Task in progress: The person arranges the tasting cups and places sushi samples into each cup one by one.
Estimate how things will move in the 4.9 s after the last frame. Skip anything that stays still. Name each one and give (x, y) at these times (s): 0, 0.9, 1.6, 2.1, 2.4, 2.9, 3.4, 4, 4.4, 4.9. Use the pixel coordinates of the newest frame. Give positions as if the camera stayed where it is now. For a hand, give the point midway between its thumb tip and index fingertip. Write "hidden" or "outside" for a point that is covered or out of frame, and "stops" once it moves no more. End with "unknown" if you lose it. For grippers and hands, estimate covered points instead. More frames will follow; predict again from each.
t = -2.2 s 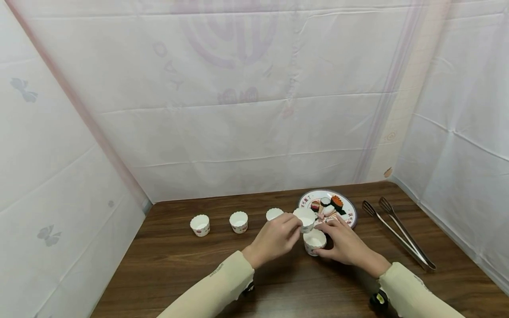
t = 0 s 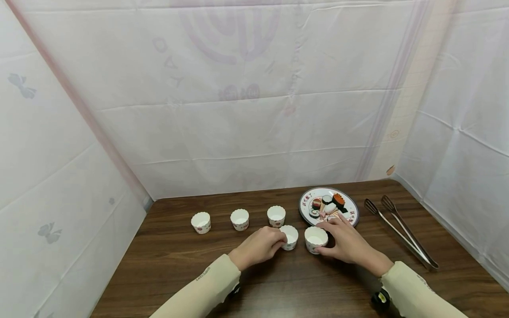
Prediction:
left hand: (279, 246) (288, 239) (300, 237) (306, 242) (308, 242) stops

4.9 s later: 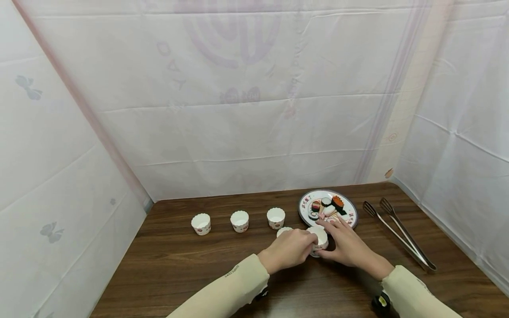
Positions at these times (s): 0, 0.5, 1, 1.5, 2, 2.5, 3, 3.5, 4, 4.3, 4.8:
white paper tasting cup: (317, 235) (314, 230) (298, 226) (277, 221) (259, 231) (251, 244) (248, 252) (246, 255) stops
left hand: (308, 247) (305, 240) (290, 236) (270, 234) (251, 242) (242, 255) (239, 262) (236, 266) stops
right hand: (310, 237) (313, 244) (312, 244) (313, 246) stops

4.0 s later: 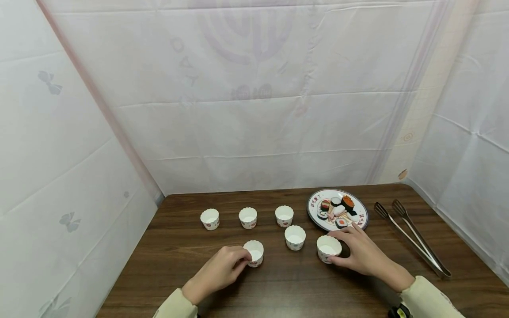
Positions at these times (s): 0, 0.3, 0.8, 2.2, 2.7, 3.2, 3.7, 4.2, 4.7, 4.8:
white paper tasting cup: (328, 249) (328, 249) (329, 249) (330, 251) (331, 254) (332, 255) (332, 259) stops
left hand: (242, 263) (242, 263) (242, 263) (298, 257) (317, 262) (320, 267) (320, 266) (318, 265) stops

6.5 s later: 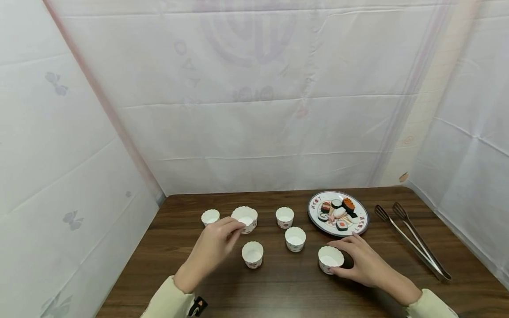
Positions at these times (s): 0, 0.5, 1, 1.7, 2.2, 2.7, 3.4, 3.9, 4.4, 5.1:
white paper tasting cup: (245, 219) (221, 229) (208, 245) (204, 257) stops
white paper tasting cup: (331, 260) (331, 259) (330, 259) (330, 259) (328, 259) (316, 260) (301, 264) stops
left hand: (237, 230) (213, 241) (199, 258) (195, 270) (196, 268) (192, 261) (189, 256) stops
right hand: (322, 259) (322, 259) (322, 258) (323, 258) (321, 259) (308, 259) (296, 263) (295, 263) (302, 259) (328, 239)

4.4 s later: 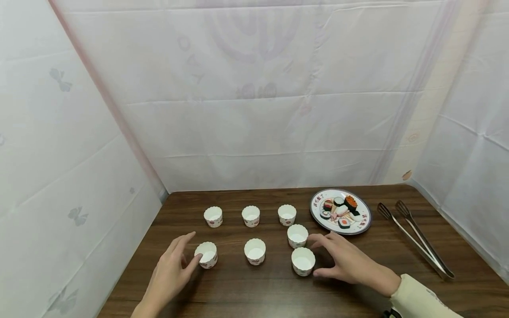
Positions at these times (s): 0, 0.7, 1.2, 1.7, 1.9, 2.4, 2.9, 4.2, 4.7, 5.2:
metal serving tongs: (417, 238) (417, 238) (417, 238) (417, 238) (417, 238) (417, 238) (414, 238) (415, 238) (417, 225) (417, 223)
left hand: (191, 246) (191, 249) (192, 251) (193, 253) (194, 252) (195, 253) stops
right hand: (304, 256) (330, 237) (358, 218) (382, 216) (387, 217) (395, 221) (400, 222) (401, 222) (406, 222) (406, 222)

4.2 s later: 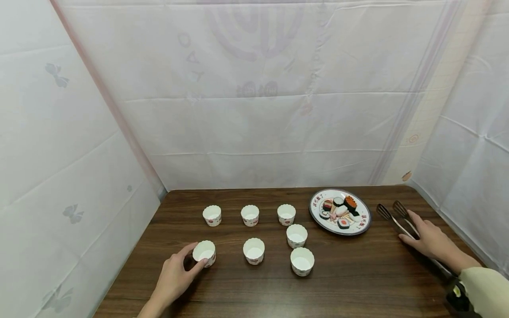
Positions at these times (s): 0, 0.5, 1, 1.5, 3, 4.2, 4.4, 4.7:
metal serving tongs: (416, 239) (418, 227) (419, 224) (406, 223) (393, 225) (401, 221) (401, 220) (399, 214)
right hand: (401, 223) (406, 223) (405, 223) (392, 223) (383, 231) (389, 225) (387, 223) (383, 218)

